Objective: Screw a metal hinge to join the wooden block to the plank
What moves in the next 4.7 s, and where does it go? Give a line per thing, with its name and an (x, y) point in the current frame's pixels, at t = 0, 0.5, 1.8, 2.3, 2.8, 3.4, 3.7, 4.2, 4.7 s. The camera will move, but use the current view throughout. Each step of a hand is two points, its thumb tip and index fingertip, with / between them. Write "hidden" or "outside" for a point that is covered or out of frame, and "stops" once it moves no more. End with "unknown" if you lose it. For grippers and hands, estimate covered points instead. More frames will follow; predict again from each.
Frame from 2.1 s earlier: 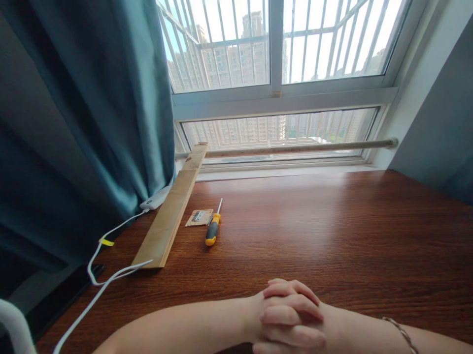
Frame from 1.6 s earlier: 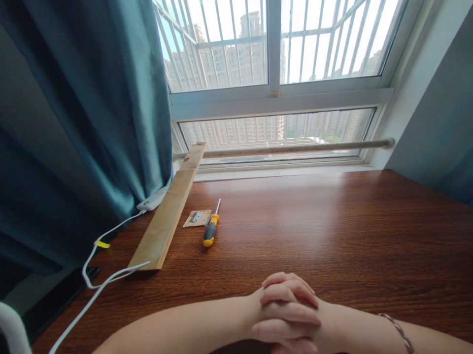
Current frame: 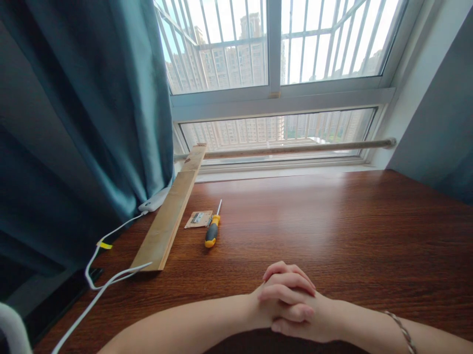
left hand: (291, 264)/(285, 264) (293, 264)/(279, 258) (298, 268)/(281, 256) (295, 265)/(280, 257) (299, 268)/(281, 256) (297, 265)/(281, 258) (301, 262)/(285, 258) (300, 263)/(285, 258) (298, 267)/(286, 261)
right hand: (276, 333)/(257, 303) (277, 336)/(257, 303) (276, 337)/(257, 302) (276, 340)/(256, 303) (276, 341)/(256, 303) (277, 342)/(255, 305) (276, 341)/(256, 304) (276, 339)/(257, 302) (276, 336)/(256, 303)

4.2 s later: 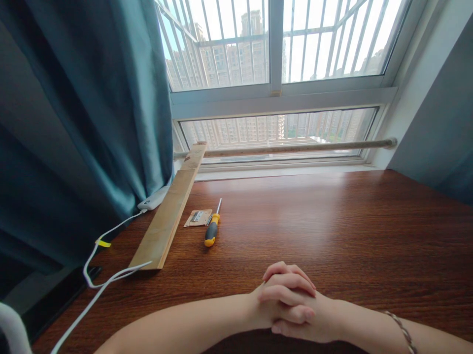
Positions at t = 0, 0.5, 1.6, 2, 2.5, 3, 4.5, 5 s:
left hand: (300, 263)/(285, 258) (298, 267)/(286, 261) (298, 270)/(288, 261) (296, 270)/(282, 259) (297, 265)/(283, 256) (300, 262)/(285, 256) (299, 268)/(283, 257) (298, 289)/(293, 278)

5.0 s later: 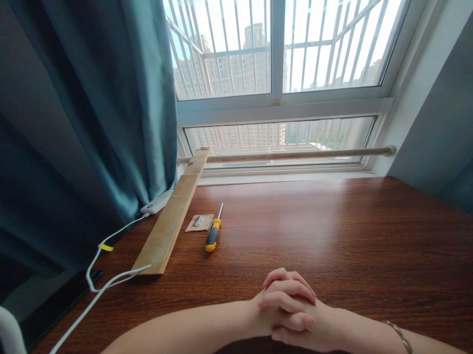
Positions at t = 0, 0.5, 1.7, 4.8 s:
long wooden plank: (176, 208) (176, 208) (176, 208) (238, 203)
left hand: (299, 296)/(293, 285) (300, 296)/(293, 284) (305, 302)/(297, 289) (214, 227)/(218, 227)
right hand: (276, 343)/(256, 310) (276, 346)/(256, 309) (276, 346)/(256, 310) (238, 221)/(247, 209)

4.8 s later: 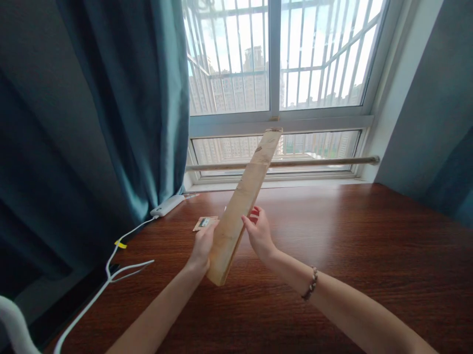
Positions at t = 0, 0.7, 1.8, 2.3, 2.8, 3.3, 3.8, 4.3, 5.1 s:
long wooden plank: (244, 200) (315, 220) (312, 220) (313, 218) (310, 216) stops
yellow and black screwdriver: (223, 227) (223, 227) (223, 227) (223, 227) (223, 227) (225, 228) (278, 245) (292, 236) (356, 234)
left hand: (222, 222)/(225, 223) (312, 241)/(309, 240) (317, 244)/(316, 244) (319, 243)/(316, 244) (237, 218)/(232, 221) (232, 226)/(225, 231) (287, 244)/(286, 257) (290, 248)/(286, 256) (261, 230)/(259, 227)
right hand: (243, 217)/(250, 207) (327, 225)/(321, 217) (326, 227)/(319, 218) (328, 226)/(321, 218) (334, 212)/(336, 210) (280, 231)/(279, 237) (278, 236)/(284, 250) (288, 227)/(292, 239) (349, 228)/(357, 236)

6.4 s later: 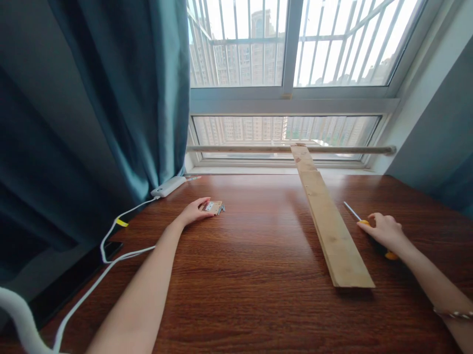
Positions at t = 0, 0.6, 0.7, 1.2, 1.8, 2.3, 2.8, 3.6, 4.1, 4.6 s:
small wooden block: (214, 207) (213, 208) (213, 208) (231, 209) (237, 210) (236, 210) (237, 210) (237, 210) (237, 210) (245, 208)
metal hinge: (209, 206) (209, 207) (209, 207) (226, 208) (233, 209) (233, 208) (233, 208) (234, 209) (233, 209) (239, 208)
bunch of dark screws: (223, 208) (223, 208) (223, 208) (239, 210) (247, 214) (248, 213) (250, 211) (247, 215) (257, 217) (335, 197)
left hand: (214, 214)/(211, 199) (214, 214)/(212, 200) (215, 214)/(213, 200) (232, 216)/(229, 202) (241, 218)/(237, 205) (241, 218)/(238, 205) (241, 217)/(238, 206) (241, 218)/(237, 204) (241, 219)/(236, 208) (244, 216)/(240, 208)
right hand: (358, 221)/(367, 218) (318, 225)/(326, 215) (315, 225)/(323, 215) (297, 217)/(300, 204) (247, 207)/(246, 209) (250, 218)/(253, 210) (256, 211)/(254, 212) (246, 213)/(248, 207) (250, 213)/(252, 211) (330, 201)/(335, 202)

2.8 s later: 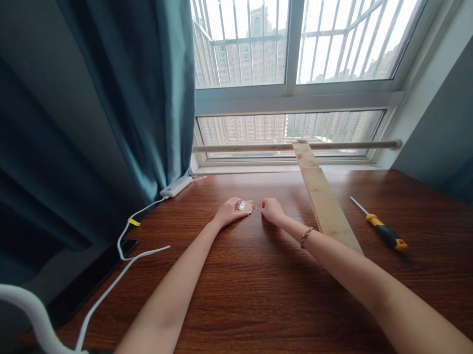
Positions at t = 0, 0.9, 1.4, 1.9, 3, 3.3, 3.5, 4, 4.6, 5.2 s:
small wooden block: (245, 206) (246, 207) (245, 207) (250, 207) (284, 205) (285, 206) (285, 206) (285, 206) (285, 208) (293, 199)
metal hinge: (241, 206) (241, 206) (241, 206) (246, 205) (280, 204) (281, 205) (281, 205) (280, 206) (281, 206) (287, 198)
bunch of dark screws: (257, 207) (255, 212) (265, 213) (342, 191) (343, 211) (341, 207) (340, 207) (339, 208) (342, 206) (346, 202)
left hand: (249, 214)/(245, 203) (248, 214)/(244, 201) (249, 216)/(243, 205) (252, 213)/(247, 205) (287, 213)/(281, 201) (287, 214)/(281, 202) (287, 214)/(282, 202) (288, 215)/(282, 203) (287, 218)/(282, 204) (293, 210)/(283, 186)
right hand: (263, 208)/(261, 209) (253, 210)/(255, 205) (257, 210)/(259, 208) (337, 195)/(342, 196) (343, 209)/(344, 209) (338, 215)/(341, 208) (337, 215)/(339, 208) (340, 210)/(341, 208) (338, 200)/(341, 196) (287, 196)/(295, 188)

